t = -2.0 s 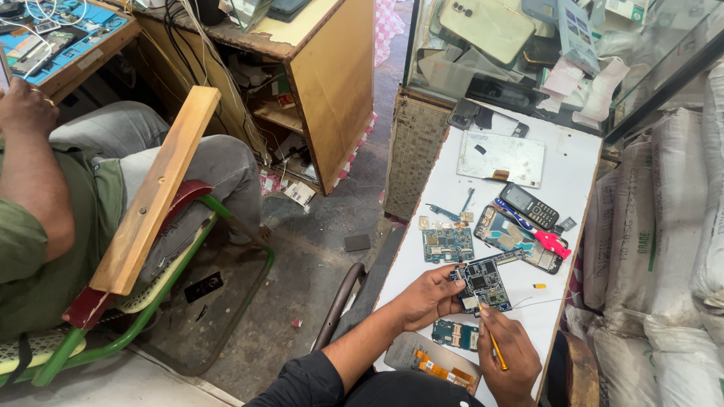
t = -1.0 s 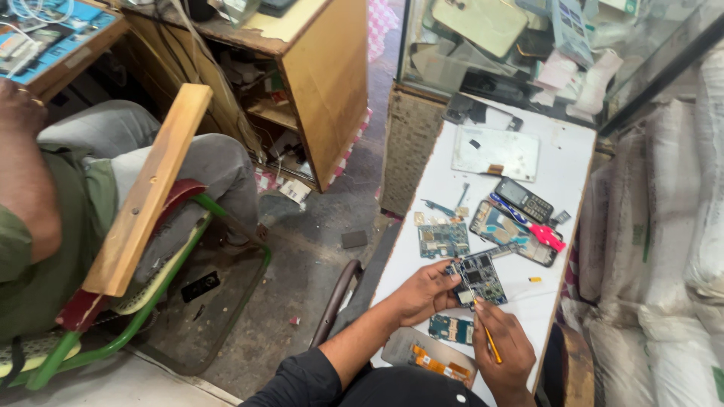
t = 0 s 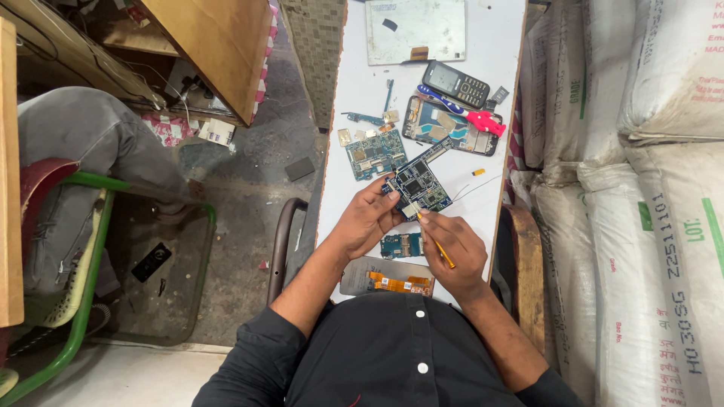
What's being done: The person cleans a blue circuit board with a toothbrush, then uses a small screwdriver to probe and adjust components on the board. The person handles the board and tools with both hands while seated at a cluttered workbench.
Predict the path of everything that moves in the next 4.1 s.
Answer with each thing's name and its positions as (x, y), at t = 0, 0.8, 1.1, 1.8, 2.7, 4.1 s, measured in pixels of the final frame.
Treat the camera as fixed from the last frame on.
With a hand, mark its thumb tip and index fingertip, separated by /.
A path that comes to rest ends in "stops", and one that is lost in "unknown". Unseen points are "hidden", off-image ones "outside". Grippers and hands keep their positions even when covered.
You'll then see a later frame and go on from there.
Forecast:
small orange screwdriver: (436, 241) (443, 239) (445, 238) (447, 243) (454, 234) (454, 236)
left hand: (395, 192)/(410, 180) (396, 191)/(410, 180) (397, 192)/(413, 180) (400, 194)/(415, 187) (397, 188)/(417, 187) (407, 201)/(416, 196)
right hand: (424, 227)/(425, 218) (431, 226)/(433, 215) (433, 225)/(437, 214) (435, 232)/(440, 220) (443, 226)/(448, 216) (444, 225)/(450, 215)

